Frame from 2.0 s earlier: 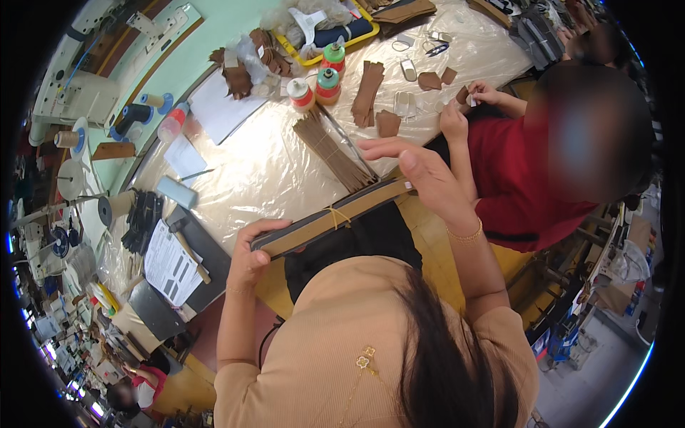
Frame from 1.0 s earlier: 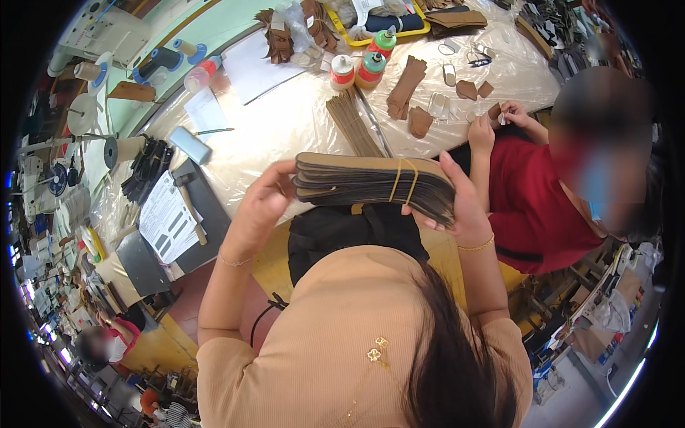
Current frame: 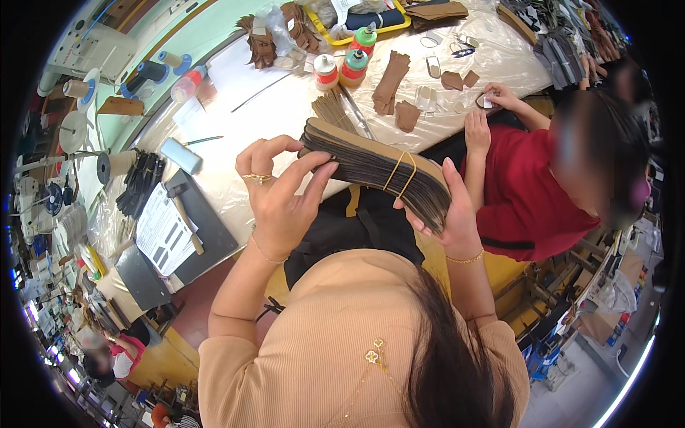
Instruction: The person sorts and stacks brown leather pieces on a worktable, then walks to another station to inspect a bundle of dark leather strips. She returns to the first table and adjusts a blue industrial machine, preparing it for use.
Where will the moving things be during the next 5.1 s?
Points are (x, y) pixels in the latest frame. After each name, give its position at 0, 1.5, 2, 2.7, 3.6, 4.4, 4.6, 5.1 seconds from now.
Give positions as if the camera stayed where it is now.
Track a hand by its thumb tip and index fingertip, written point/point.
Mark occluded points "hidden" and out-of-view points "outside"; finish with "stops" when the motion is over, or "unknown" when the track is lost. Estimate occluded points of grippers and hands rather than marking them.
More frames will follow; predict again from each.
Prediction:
rubber-banded bundle of dark-edged leather strips: (377, 169) (384, 194) (365, 224) (345, 196) (363, 182) (339, 157) (339, 159) (336, 164)
left hand: (326, 169)/(323, 160) (346, 227)/(350, 188) (343, 248)/(342, 232) (319, 225)/(306, 195) (304, 190)/(320, 171) (306, 207)/(302, 172) (307, 202)/(303, 169) (304, 198)/(304, 164)
right hand: (449, 157)/(401, 165) (420, 164)/(392, 181) (409, 245)/(387, 206) (365, 229)/(337, 158) (447, 143)/(368, 124) (414, 138)/(386, 120) (403, 131)/(382, 122) (443, 113)/(399, 105)

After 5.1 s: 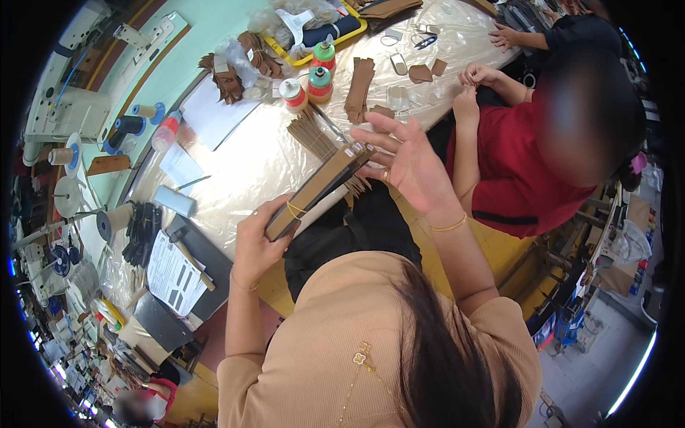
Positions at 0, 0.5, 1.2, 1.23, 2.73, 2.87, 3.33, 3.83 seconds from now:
rubber-banded bundle of dark-edged leather strips: (317, 190) (342, 191) (347, 238) (347, 239) (279, 173) (295, 160) (304, 166) (304, 166)
left hand: (296, 225)/(289, 194) (324, 241)/(302, 187) (313, 254)/(317, 217) (315, 255)/(319, 219) (302, 188)/(283, 189) (321, 178)/(293, 178) (343, 252)/(333, 247) (362, 329)/(358, 327)
right hand: (410, 118)/(367, 118) (388, 123)/(351, 125) (353, 157)/(342, 187) (355, 156)/(342, 186) (378, 167)/(357, 178) (380, 176)/(362, 187) (373, 240)/(374, 238) (363, 241)/(366, 231)

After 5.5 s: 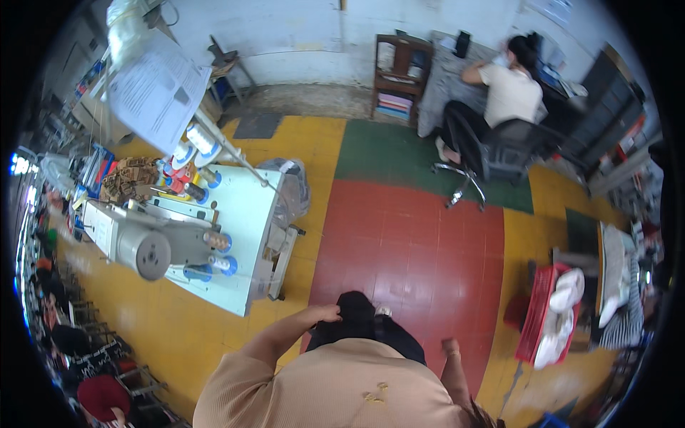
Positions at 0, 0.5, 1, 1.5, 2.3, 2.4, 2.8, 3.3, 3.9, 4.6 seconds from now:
left hand: (344, 318)/(339, 312) (346, 184)/(345, 185) (296, 165)/(293, 172) (235, 128)/(233, 135) (182, 148)/(183, 154) (163, 152)/(166, 156) (104, 172)/(105, 176) (105, 175)/(107, 177) (107, 170)/(108, 171) (106, 164)/(106, 164)
right hand: (437, 347)/(438, 346) (417, 178)/(417, 179) (350, 81)/(351, 83) (269, 88)/(271, 91) (162, 116)/(164, 118) (162, 121)/(164, 123) (174, 108)/(176, 107) (110, 149)/(111, 151) (73, 203)/(74, 208) (74, 250)/(81, 258)

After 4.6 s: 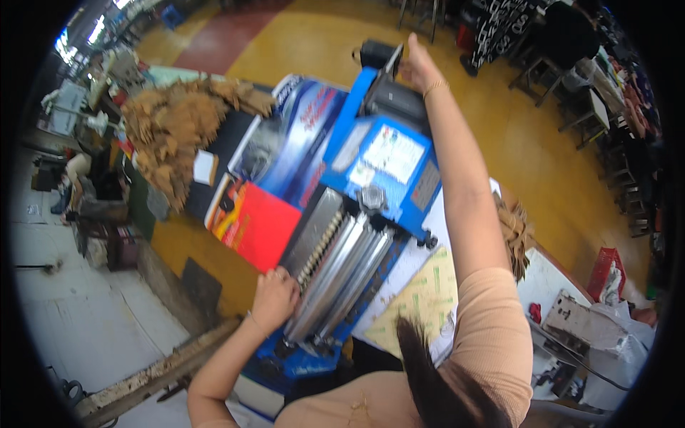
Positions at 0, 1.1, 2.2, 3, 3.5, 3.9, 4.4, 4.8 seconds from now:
left hand: (295, 293)/(293, 291) (300, 285)/(299, 285) (247, 241)/(250, 226) (297, 272)/(302, 266) (285, 284)/(288, 279) (280, 287)/(283, 282) stops
right hand: (409, 34)/(406, 43) (550, 217)/(538, 205) (441, 365)/(437, 353) (387, 297)/(372, 294) (365, 277)/(344, 277) unknown

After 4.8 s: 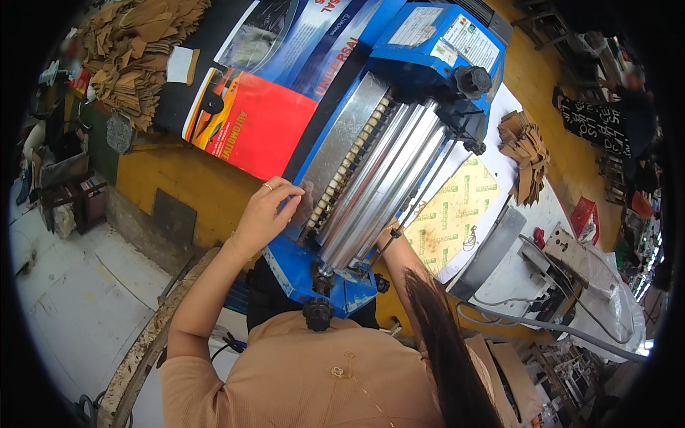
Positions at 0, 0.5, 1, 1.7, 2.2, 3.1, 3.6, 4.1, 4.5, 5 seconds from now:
left hand: (295, 198)/(300, 192) (289, 201)/(294, 192) (318, 215)/(323, 205) (316, 210)/(319, 203) (314, 208)/(317, 200) (351, 154)/(352, 149) (320, 167)/(321, 161) (309, 172)/(310, 163) (305, 172)/(305, 165) (311, 177)/(313, 168)

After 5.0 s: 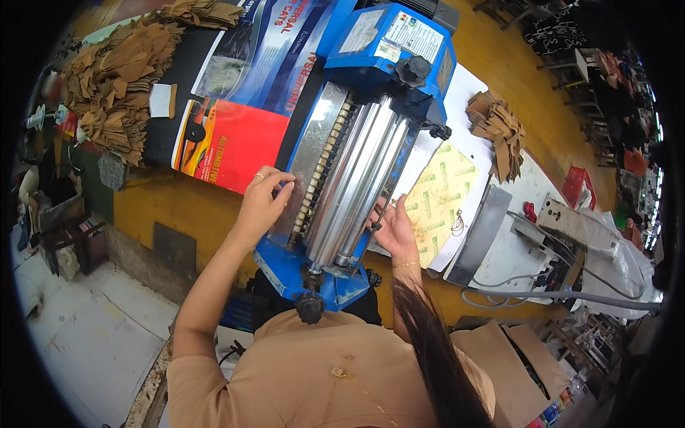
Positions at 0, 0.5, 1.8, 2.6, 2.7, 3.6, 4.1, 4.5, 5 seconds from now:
left hand: (291, 187)/(292, 178) (294, 163)/(295, 148) (220, 228)/(217, 219) (229, 229)/(227, 220) (229, 230)/(227, 221) (232, 225)/(232, 217) (227, 231)/(226, 223) (234, 221)/(234, 214) (240, 224)/(240, 219)
right hand: (401, 195)/(370, 192) (454, 189)/(453, 183) (356, 146)/(358, 145) (341, 160)/(345, 162) (339, 160)/(345, 161) (342, 164)/(345, 167) (340, 150)/(343, 152) (339, 153)/(338, 148) (352, 153)/(345, 146)

